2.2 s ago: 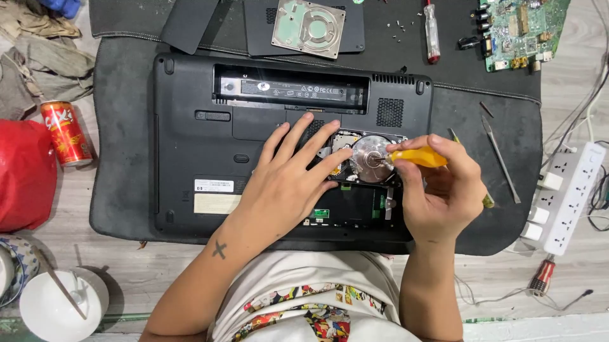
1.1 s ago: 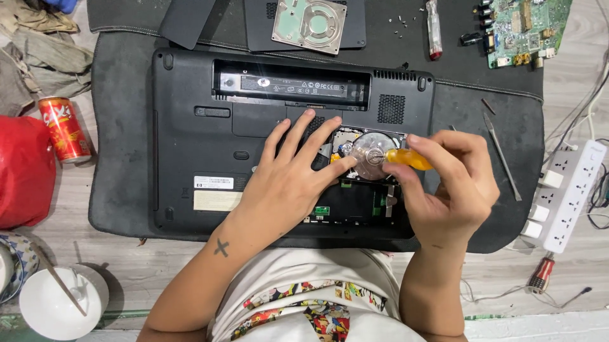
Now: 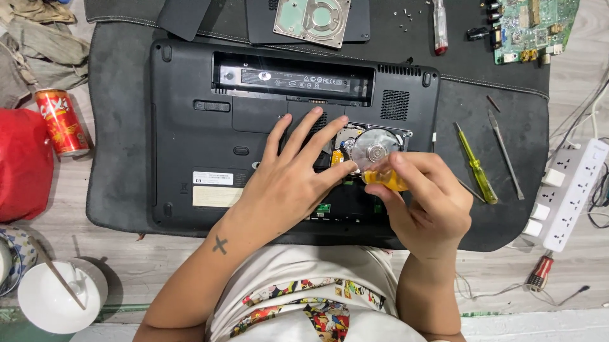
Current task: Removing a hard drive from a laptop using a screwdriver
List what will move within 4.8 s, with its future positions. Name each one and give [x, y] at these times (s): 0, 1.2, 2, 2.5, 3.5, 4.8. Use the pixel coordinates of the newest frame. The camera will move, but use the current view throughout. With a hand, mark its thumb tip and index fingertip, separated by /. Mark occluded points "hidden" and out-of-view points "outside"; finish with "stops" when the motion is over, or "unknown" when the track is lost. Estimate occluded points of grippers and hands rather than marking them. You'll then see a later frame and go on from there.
yellow-handled screwdriver: [384, 178] [399, 159] [374, 191] [373, 194] [385, 191] [379, 198]
right hand: [370, 178]/[395, 156] [397, 163]/[409, 137] [354, 187]/[373, 181] [377, 190]/[362, 178] [361, 202]/[367, 187] [373, 197]/[369, 185]

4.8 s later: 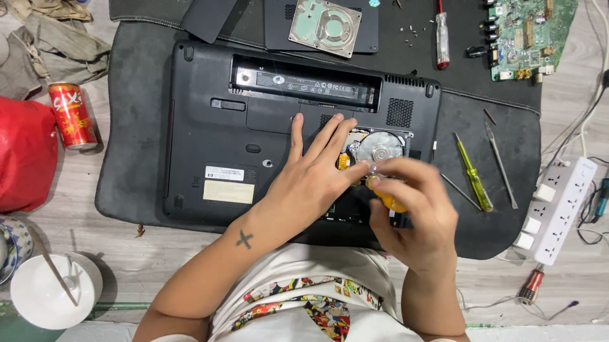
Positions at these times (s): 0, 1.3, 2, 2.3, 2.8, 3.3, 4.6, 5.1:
yellow-handled screwdriver: [386, 195] [430, 194] [510, 209] [509, 208] [505, 211] [497, 211] [496, 214] [466, 201]
left hand: [344, 171]/[361, 166] [357, 179]/[356, 172] [365, 175]/[350, 186] [377, 189]/[374, 178] [375, 181]/[369, 173] [374, 172]/[354, 178] [360, 166]/[358, 164] [355, 169]/[342, 184]
right hand: [380, 194]/[377, 182] [435, 206]/[456, 189] [516, 210]/[539, 197] [514, 209]/[535, 197] [511, 211]/[530, 199] [504, 212]/[519, 198] [501, 213]/[523, 200] [466, 205]/[496, 185]

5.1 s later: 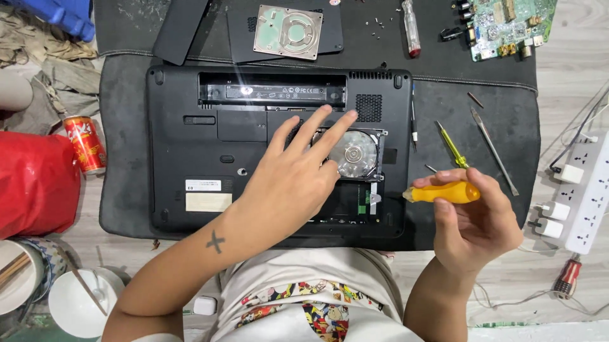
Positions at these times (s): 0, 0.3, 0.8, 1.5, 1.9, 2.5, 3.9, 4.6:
yellow-handled screwdriver: [441, 194] [436, 197] [395, 181] [362, 174] [349, 179] [357, 179] [420, 189] [425, 187]
left hand: [324, 170]/[313, 187] [329, 169]/[323, 177] [327, 164]/[317, 166] [331, 173]/[320, 175] [331, 176]/[322, 176] [327, 175]/[323, 180] [349, 183]/[353, 176] [343, 180]/[360, 165]
right hand: [442, 197]/[468, 174] [437, 201]/[467, 177] [396, 188]/[417, 164] [362, 174]/[372, 160] [349, 183]/[351, 172] [368, 189]/[347, 180] [421, 188]/[435, 177] [428, 186]/[441, 173]

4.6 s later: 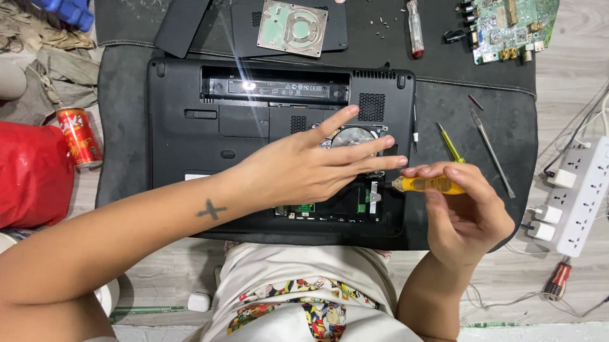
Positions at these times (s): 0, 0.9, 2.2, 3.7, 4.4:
left hand: [345, 176]/[363, 162] [353, 170]/[345, 174] [334, 164]/[318, 176] [355, 165]/[340, 170] [353, 175]/[359, 161]

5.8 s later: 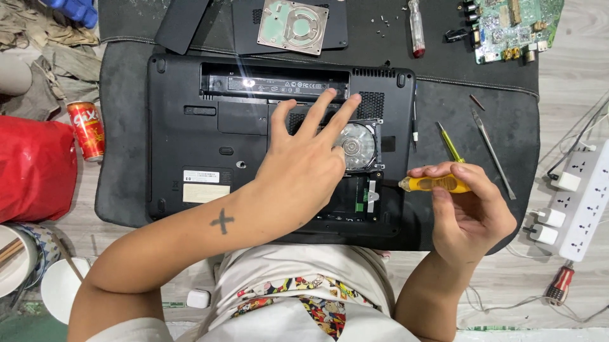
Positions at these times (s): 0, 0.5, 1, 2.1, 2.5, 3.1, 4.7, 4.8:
yellow-handled screwdriver: [433, 184] [427, 187] [382, 188] [382, 186] [373, 177] [333, 176] [476, 4] [483, 14]
left hand: [319, 174]/[322, 172] [343, 168]/[330, 159] [336, 163]/[334, 160] [319, 159]/[312, 170] [294, 147]/[292, 155] [269, 142]/[268, 146] unknown
right hand: [438, 183]/[455, 170] [432, 188]/[446, 172] [368, 178]/[360, 164] [367, 177]/[361, 164] [361, 185]/[360, 158] [333, 172]/[343, 177] [462, 8]/[472, 7] [468, 17]/[469, 15]

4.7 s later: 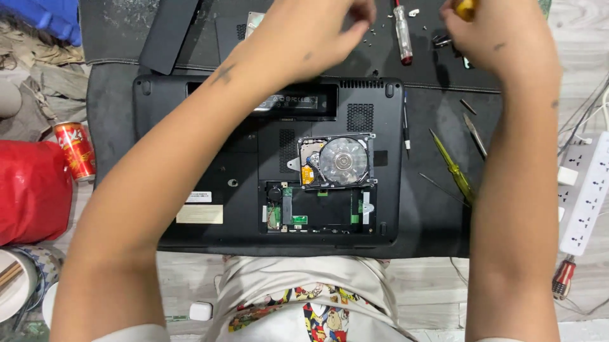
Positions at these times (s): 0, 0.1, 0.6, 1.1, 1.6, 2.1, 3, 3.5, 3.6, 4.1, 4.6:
yellow-handled screwdriver: [465, 8] [473, 19] [399, 173] [363, 169] [410, 173] [380, 159] [356, 160] [359, 159] [364, 164] [363, 156] [362, 159]
right hand: [451, 12]/[461, 11] [458, 22]/[459, 20] [372, 167]/[370, 154] [344, 170]/[350, 153] [397, 173]/[382, 156] [366, 152]/[379, 149] [336, 155]/[340, 139] [364, 165]/[349, 138] [363, 169]/[357, 154] [356, 161]/[364, 130] [344, 171]/[360, 131]

